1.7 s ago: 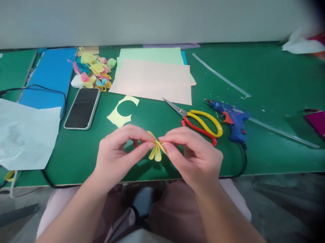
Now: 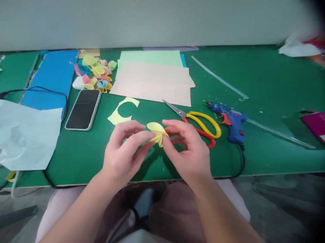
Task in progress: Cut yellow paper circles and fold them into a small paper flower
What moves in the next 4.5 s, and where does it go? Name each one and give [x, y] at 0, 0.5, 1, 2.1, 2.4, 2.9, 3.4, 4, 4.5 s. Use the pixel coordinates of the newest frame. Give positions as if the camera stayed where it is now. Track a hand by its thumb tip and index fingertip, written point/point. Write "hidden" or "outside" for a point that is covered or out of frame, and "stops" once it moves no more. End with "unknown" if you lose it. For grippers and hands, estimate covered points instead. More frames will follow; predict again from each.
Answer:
folded yellow paper flower: [158, 134] [159, 135] [158, 140] [156, 141] [155, 140] [154, 140] [153, 139] [147, 137] [154, 137]
left hand: [148, 141]/[155, 137] [148, 143]/[156, 140] [143, 143]/[151, 149] [142, 140]/[150, 148] [141, 139]/[149, 146] [141, 139]/[149, 146] [139, 138]/[149, 146] [132, 136]/[141, 140] [136, 139]/[149, 142]
right hand: [165, 136]/[161, 124] [165, 137]/[163, 123] [160, 141]/[160, 122] [162, 140]/[167, 116] [162, 139]/[169, 114] [163, 137]/[174, 112] [166, 134]/[178, 111] [166, 141]/[164, 135] [168, 138]/[164, 130]

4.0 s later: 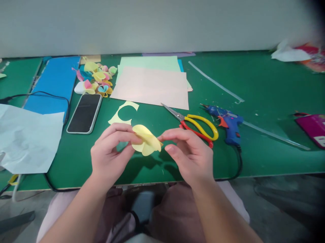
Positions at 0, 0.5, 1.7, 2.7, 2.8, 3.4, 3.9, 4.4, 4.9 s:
folded yellow paper flower: [146, 140] [153, 139] [150, 146] [153, 136] [152, 138] [151, 141] [148, 143] [147, 140] [152, 137]
left hand: [132, 139]/[140, 143] [135, 141]/[148, 145] [145, 143]/[149, 143] [146, 141]/[149, 124] [148, 142]/[151, 131] [147, 141]/[146, 122] [146, 142]/[143, 122] [144, 141]/[140, 120] [144, 143]/[146, 130]
right hand: [164, 143]/[162, 138] [166, 141]/[162, 134] [159, 145]/[149, 142] [163, 139]/[156, 133] [161, 140]/[154, 134] [157, 143]/[150, 137] [156, 144]/[147, 138] [154, 142]/[148, 135] [156, 137]/[157, 129]

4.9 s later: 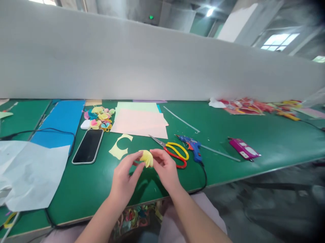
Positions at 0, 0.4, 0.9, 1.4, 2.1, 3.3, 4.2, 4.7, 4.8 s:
folded yellow paper flower: [147, 159] [147, 159] [151, 154] [149, 155] [150, 151] [143, 151] [111, 160] [108, 156] [107, 155]
left hand: [142, 163]/[143, 154] [141, 160]/[142, 157] [140, 164]/[140, 158] [142, 165]/[140, 154] [138, 160]/[135, 150] [102, 152]/[93, 138] [106, 153]/[110, 154] [99, 158]/[104, 152] [99, 159]/[104, 153]
right hand: [149, 158]/[149, 153] [150, 159]/[151, 152] [157, 156]/[155, 151] [157, 159]/[152, 153] [159, 156]/[153, 151] [147, 152]/[145, 148] [119, 157]/[106, 153] [114, 151]/[109, 151] [114, 151]/[107, 152]

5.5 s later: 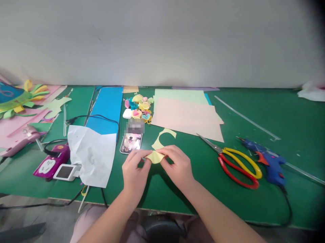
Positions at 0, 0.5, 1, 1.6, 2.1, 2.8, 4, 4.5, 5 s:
folded yellow paper flower: [155, 157] [154, 154] [152, 150] [150, 152] [154, 157] [160, 156] [162, 152] [167, 150] [166, 151]
left hand: [145, 157]/[153, 154] [146, 156]/[146, 148] [151, 157]/[149, 151] [145, 155]/[149, 154] [149, 158]/[154, 157] [128, 155]/[128, 144] [157, 152]/[160, 144] [167, 156]/[169, 148] [164, 158]/[167, 150]
right hand: [162, 153]/[156, 154] [163, 152]/[154, 148] [162, 151]/[152, 146] [163, 154]/[157, 148] [154, 158]/[150, 152] [163, 156]/[161, 153] [166, 154]/[165, 154] [173, 152]/[171, 151] [169, 155]/[167, 150]

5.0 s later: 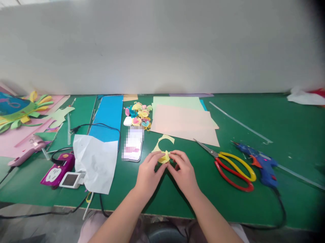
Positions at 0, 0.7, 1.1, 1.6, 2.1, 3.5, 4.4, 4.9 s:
folded yellow paper flower: [165, 157] [164, 162] [164, 162] [164, 160] [164, 159] [164, 159] [173, 167] [182, 188]
left hand: [164, 164]/[166, 156] [160, 162]/[163, 158] [159, 163]/[161, 158] [158, 162]/[160, 157] [160, 162]/[160, 158] [160, 162]/[159, 157] [166, 176]/[164, 168] [178, 195]/[176, 186]
right hand: [168, 160]/[166, 156] [167, 163]/[163, 157] [168, 163]/[163, 162] [170, 161]/[165, 161] [169, 161]/[165, 160] [169, 160]/[166, 160] [180, 168]/[175, 167] [189, 189]/[185, 190]

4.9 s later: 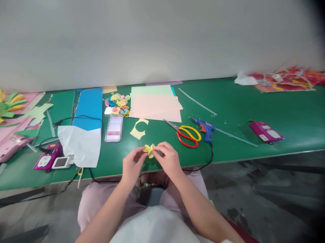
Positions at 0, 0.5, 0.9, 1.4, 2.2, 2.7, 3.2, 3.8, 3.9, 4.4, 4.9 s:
folded yellow paper flower: [149, 150] [155, 155] [160, 153] [159, 154] [158, 155] [154, 156] [154, 154] [154, 147] [154, 146] [156, 144] [156, 143]
left hand: [146, 153]/[146, 149] [150, 160]/[151, 157] [151, 158]/[151, 155] [154, 156]/[156, 155] [159, 161]/[157, 154] [158, 162]/[157, 154] [155, 159]/[152, 148] [150, 150]/[152, 149] [151, 149]/[152, 149] stops
right hand: [153, 150]/[151, 151] [159, 156]/[156, 156] [163, 154]/[161, 154] [159, 157]/[158, 156] [162, 156]/[158, 159] [158, 156]/[157, 158] [157, 152]/[156, 155] [156, 148]/[153, 147] [157, 148]/[153, 147] [160, 146]/[153, 143] [161, 145]/[158, 136]

